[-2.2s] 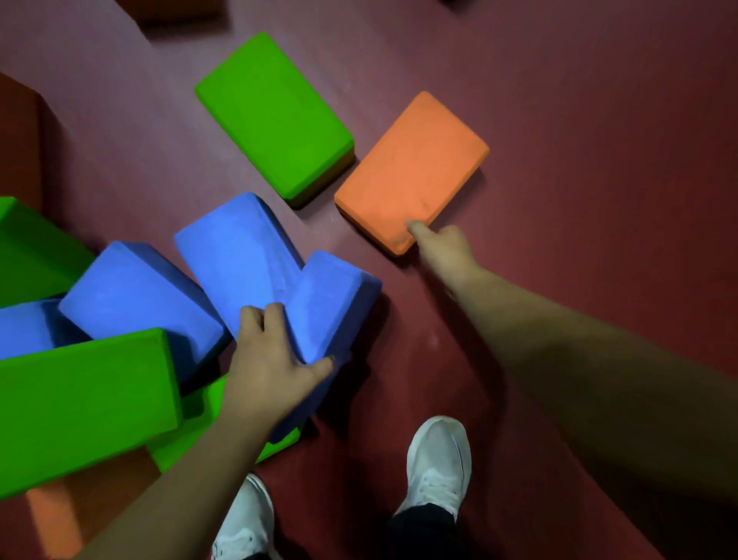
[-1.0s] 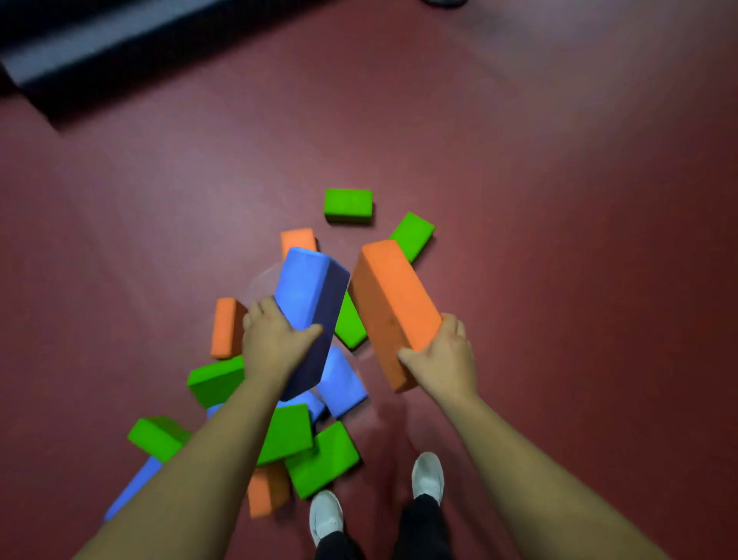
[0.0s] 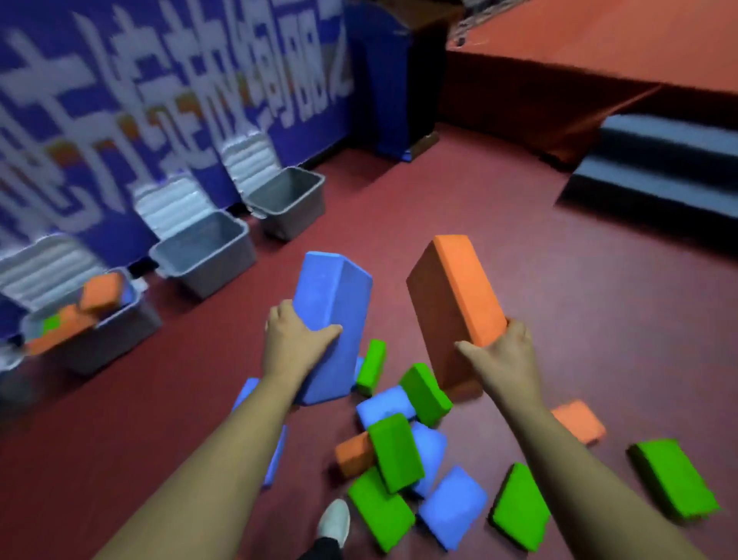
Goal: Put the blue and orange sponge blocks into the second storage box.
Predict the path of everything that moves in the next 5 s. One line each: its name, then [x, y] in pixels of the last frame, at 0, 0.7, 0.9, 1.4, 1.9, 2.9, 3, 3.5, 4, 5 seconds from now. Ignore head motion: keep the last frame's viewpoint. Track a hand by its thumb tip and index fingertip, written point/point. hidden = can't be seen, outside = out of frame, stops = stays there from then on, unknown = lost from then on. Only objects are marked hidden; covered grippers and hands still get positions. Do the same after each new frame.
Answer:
blue sponge block: [331, 321] outside outside outside outside outside outside outside [58, 318] [57, 320]
orange sponge block: [455, 314] [147, 341] [100, 346] [64, 305] outside [18, 231] [16, 231] [58, 270] [96, 297] [99, 304]
left hand: [337, 328]/[297, 312] outside outside outside outside outside outside outside [35, 315]/[31, 324] outside
right hand: [458, 344]/[497, 332] [114, 374]/[150, 342] [53, 375]/[88, 343] [21, 313]/[51, 290] outside outside outside [28, 251]/[46, 245] [72, 277]/[84, 276] [31, 232]/[49, 228]

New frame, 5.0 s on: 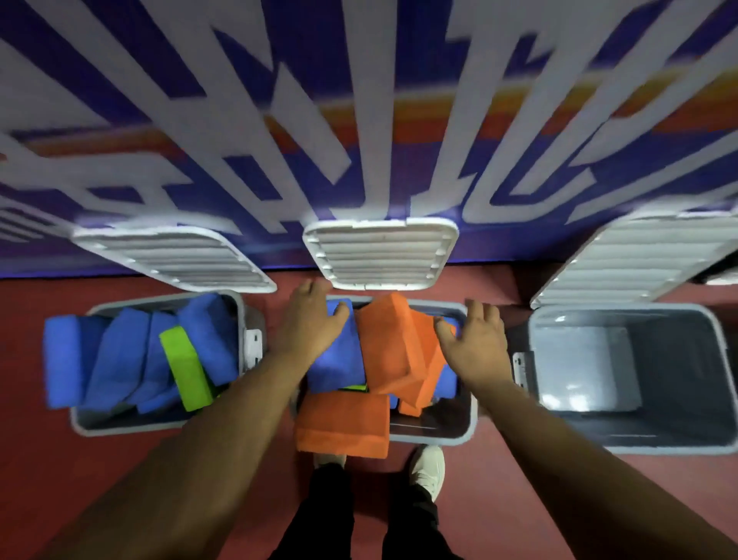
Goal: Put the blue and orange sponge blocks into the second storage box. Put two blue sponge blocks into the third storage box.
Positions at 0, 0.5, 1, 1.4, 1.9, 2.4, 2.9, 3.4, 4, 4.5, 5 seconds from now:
left hand: [339, 304]/[327, 290] [167, 110]/[153, 44] unknown
right hand: [439, 320]/[467, 307] outside unknown

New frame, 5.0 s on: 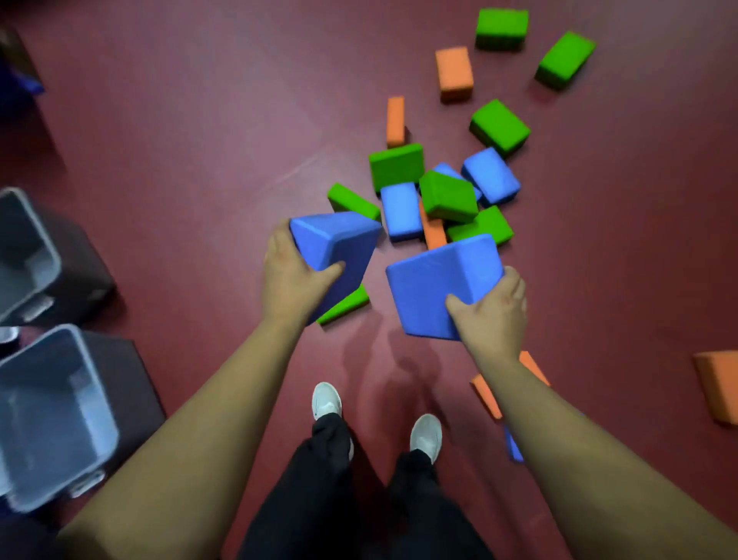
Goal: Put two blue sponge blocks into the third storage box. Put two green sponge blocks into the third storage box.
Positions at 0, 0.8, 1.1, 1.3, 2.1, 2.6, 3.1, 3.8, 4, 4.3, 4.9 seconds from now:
blue sponge block: [337, 254] outside outside outside outside [44, 451] [95, 440] [106, 425] stops
blue sponge block: [444, 288] outside outside outside outside [44, 407] [97, 420] [112, 401] stops
left hand: [341, 263]/[297, 227] outside outside outside outside outside [61, 437]/[62, 452] outside outside outside outside
right hand: [451, 297]/[503, 273] outside outside outside outside [2, 415]/outside [69, 420]/[60, 415] outside outside outside outside

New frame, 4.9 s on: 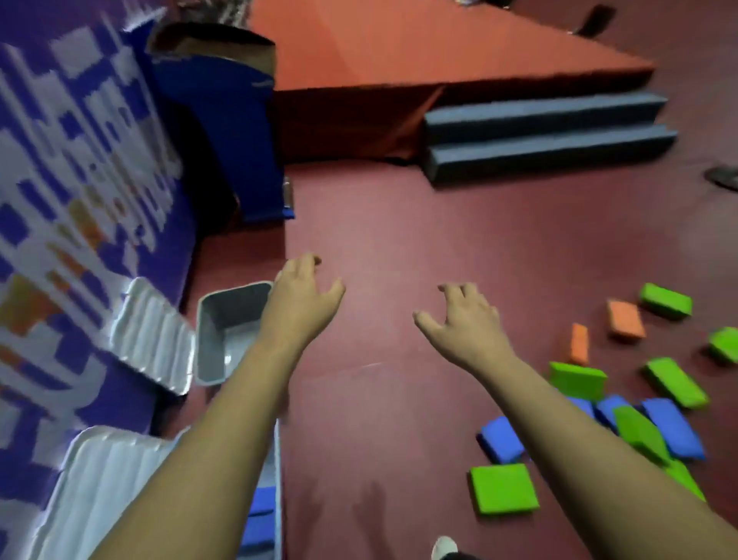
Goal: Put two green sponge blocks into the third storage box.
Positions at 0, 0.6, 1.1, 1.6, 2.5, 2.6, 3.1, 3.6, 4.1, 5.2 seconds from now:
green sponge block: [725, 344] [725, 344] [725, 344] [725, 344] [725, 344] [725, 344] [725, 344] [731, 349] [716, 336] outside
green sponge block: [665, 301] [665, 301] [665, 301] [665, 301] [665, 301] [665, 301] [665, 301] [665, 301] [665, 301] outside
left hand: [337, 278]/[318, 264] outside outside outside outside outside outside [731, 342]/[718, 350] [724, 322]/[710, 331] outside
right hand: [419, 311]/[441, 288] outside outside outside outside outside outside outside [716, 316]/[726, 323] outside

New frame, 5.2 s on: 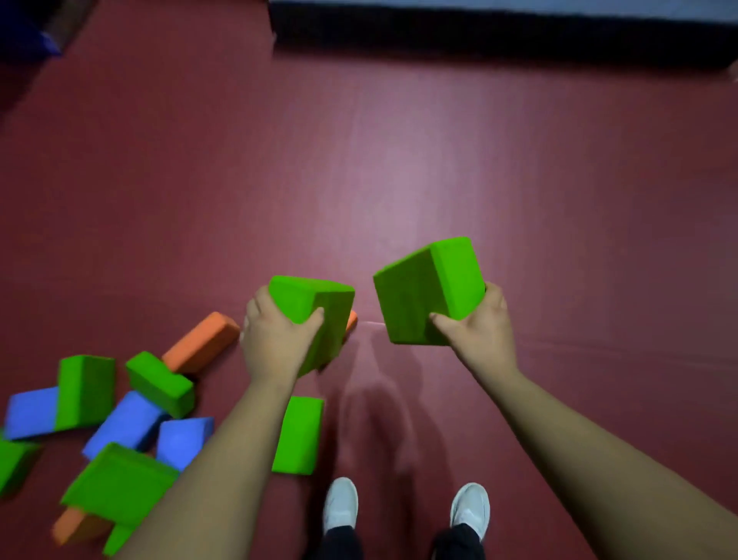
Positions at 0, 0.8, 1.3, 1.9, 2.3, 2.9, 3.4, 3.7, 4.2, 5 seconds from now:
green sponge block: [314, 320] hidden hidden hidden hidden hidden hidden outside outside outside
green sponge block: [429, 292] [64, 508] hidden hidden hidden hidden hidden outside outside outside
right hand: [433, 317]/[473, 293] outside/[212, 336] unknown

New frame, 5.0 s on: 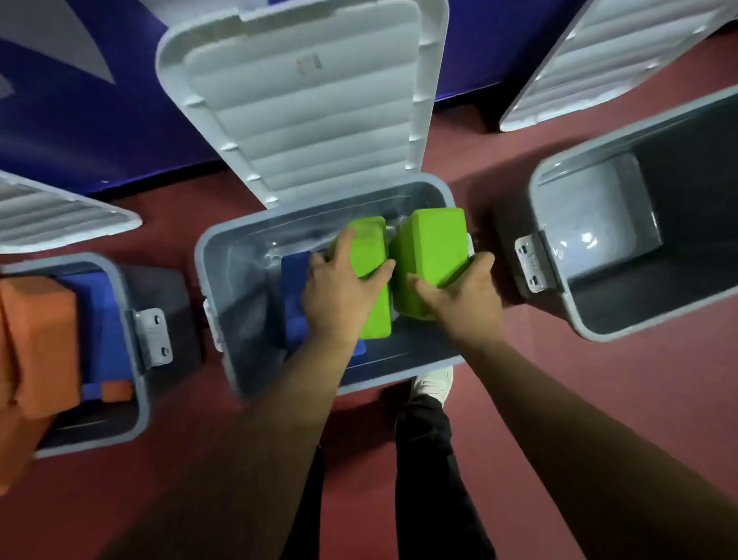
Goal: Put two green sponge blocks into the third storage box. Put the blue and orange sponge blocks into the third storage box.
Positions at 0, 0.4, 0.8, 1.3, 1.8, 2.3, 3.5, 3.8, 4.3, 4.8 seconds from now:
green sponge block: [366, 275] [385, 261] [376, 260] [365, 277] [365, 277] hidden hidden hidden hidden hidden
green sponge block: [431, 259] [416, 242] [410, 257] [408, 272] [408, 272] hidden hidden hidden hidden hidden
left hand: [393, 261]/[351, 227] [385, 247]/[373, 223] [374, 242]/[360, 219] unknown
right hand: [408, 280]/[461, 273] [402, 256]/[431, 241] [407, 248]/[436, 228] unknown

